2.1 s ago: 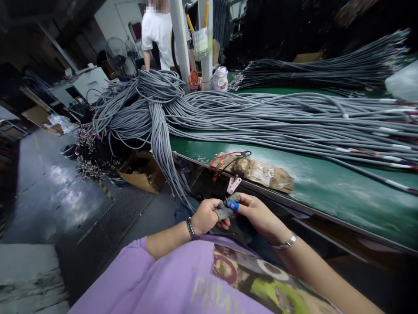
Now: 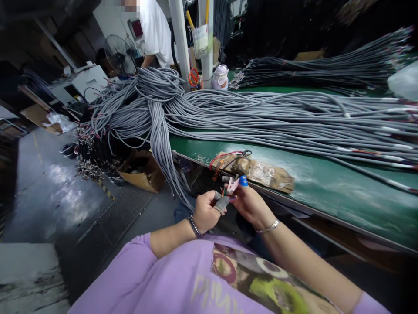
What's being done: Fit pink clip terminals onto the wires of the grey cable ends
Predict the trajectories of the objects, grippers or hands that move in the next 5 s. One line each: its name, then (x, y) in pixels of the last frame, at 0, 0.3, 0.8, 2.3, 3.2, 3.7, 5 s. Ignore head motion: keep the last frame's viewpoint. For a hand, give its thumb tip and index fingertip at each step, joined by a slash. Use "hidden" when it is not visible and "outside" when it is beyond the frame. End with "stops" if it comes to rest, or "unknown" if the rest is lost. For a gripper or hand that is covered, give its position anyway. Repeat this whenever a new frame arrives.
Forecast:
left hand: (231, 200)/(224, 205) (230, 200)/(224, 206) (226, 207)/(221, 211) (224, 201)/(223, 209) (224, 201)/(222, 208) (227, 204)/(224, 213) (226, 204)/(222, 212)
right hand: (241, 176)/(229, 185) (239, 175)/(230, 182) (232, 195)/(227, 197) (228, 199)/(233, 206) (231, 199)/(230, 201) (226, 203)/(230, 206) (225, 199)/(231, 196)

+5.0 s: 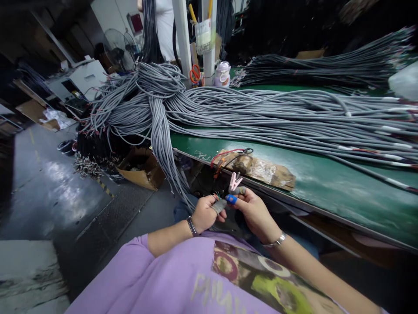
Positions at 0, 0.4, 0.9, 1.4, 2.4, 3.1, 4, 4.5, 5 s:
left hand: (228, 201)/(224, 210) (229, 197)/(227, 202) (233, 196)/(231, 200) (234, 199)/(231, 205) (233, 194)/(231, 201) (229, 199)/(226, 205) (225, 193)/(222, 201) (233, 193)/(228, 201) (232, 204)/(227, 209)
right hand: (227, 197)/(233, 193) (243, 177)/(233, 185) (243, 174)/(229, 180) (247, 173)/(232, 181) (239, 172)/(230, 179) (226, 195)/(224, 193) (241, 186)/(230, 188) (239, 172)/(230, 181) (230, 195)/(230, 199)

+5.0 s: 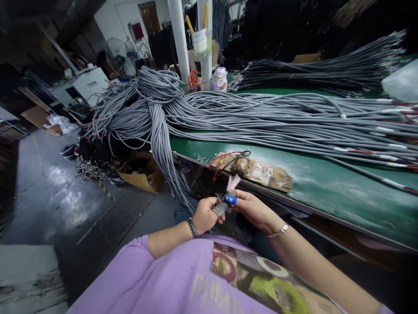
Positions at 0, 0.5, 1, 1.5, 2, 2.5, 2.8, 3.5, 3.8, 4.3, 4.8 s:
left hand: (230, 206)/(226, 212) (230, 206)/(226, 211) (234, 209)/(228, 217) (234, 212)/(230, 216) (232, 209)/(225, 214) (227, 200)/(226, 208) (230, 196)/(230, 203) (232, 199)/(230, 207) (227, 195)/(227, 202) (228, 198)/(226, 205) (240, 217)/(231, 218)
right hand: (228, 197)/(229, 201) (232, 200)/(229, 200) (226, 200)/(229, 205) (226, 200)/(231, 207) (223, 204)/(228, 206) (242, 184)/(235, 192) (239, 181)/(232, 191) (244, 174)/(230, 185) (238, 176)/(229, 184) (240, 177)/(230, 188) (225, 205)/(229, 209)

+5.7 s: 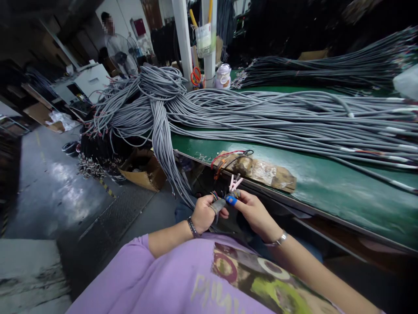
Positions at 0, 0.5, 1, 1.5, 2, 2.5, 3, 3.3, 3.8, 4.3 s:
left hand: (227, 200)/(225, 208) (225, 195)/(226, 202) (232, 194)/(231, 201) (231, 195)/(231, 202) (231, 198)/(231, 207) (229, 195)/(229, 202) stops
right hand: (227, 198)/(230, 201) (241, 181)/(232, 188) (241, 175)/(231, 182) (240, 174)/(231, 181) (247, 175)/(237, 186) (244, 178)/(236, 185) (241, 174)/(233, 181) (243, 174)/(233, 181) (240, 174)/(231, 180) (245, 174)/(232, 183)

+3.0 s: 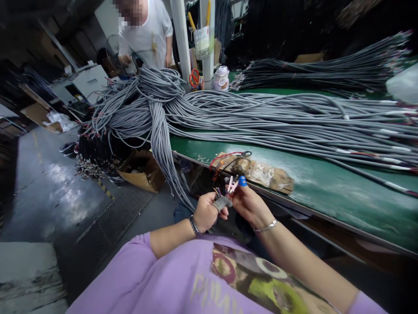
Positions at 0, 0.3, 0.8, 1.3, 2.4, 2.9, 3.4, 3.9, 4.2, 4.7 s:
bunch of grey cables: (215, 201) (215, 201) (213, 200) (213, 201) (216, 201) (210, 199) (214, 199) (214, 203) (192, 206) (192, 206)
left hand: (230, 198)/(229, 204) (229, 198)/(228, 204) (228, 198)/(227, 203) (228, 199)/(226, 205) (225, 204)/(219, 209) (222, 196)/(224, 203) (230, 196)/(230, 203) (229, 200)/(228, 210) (230, 210)/(226, 204) (212, 155)/(211, 146)
right hand: (239, 176)/(231, 182) (241, 176)/(232, 182) (238, 176)/(230, 182) (243, 175)/(230, 184) (242, 176)/(232, 181) (238, 178)/(229, 182) (239, 177)/(230, 184) (246, 178)/(234, 185) (252, 191)/(247, 199) unknown

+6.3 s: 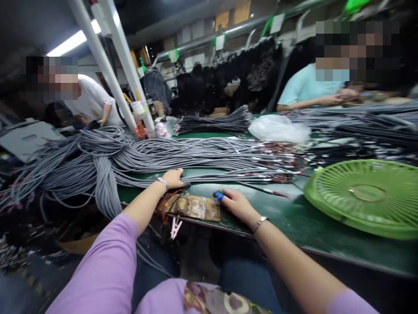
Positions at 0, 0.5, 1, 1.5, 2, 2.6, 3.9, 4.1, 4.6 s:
bunch of grey cables: (189, 181) (187, 174) (190, 210) (214, 265) (149, 269) (153, 264) (137, 271) (117, 283) (115, 286)
left hand: (187, 184)/(182, 176) (176, 179)/(175, 175) (163, 212)/(165, 207) (209, 267)/(215, 262) (161, 275)/(162, 276) (157, 290)/(160, 294) (142, 285)/(146, 282) (125, 284)/(132, 286) (125, 294)/(138, 288)
right hand: (216, 195)/(219, 201) (215, 195)/(218, 199) (221, 215)/(208, 203) unknown

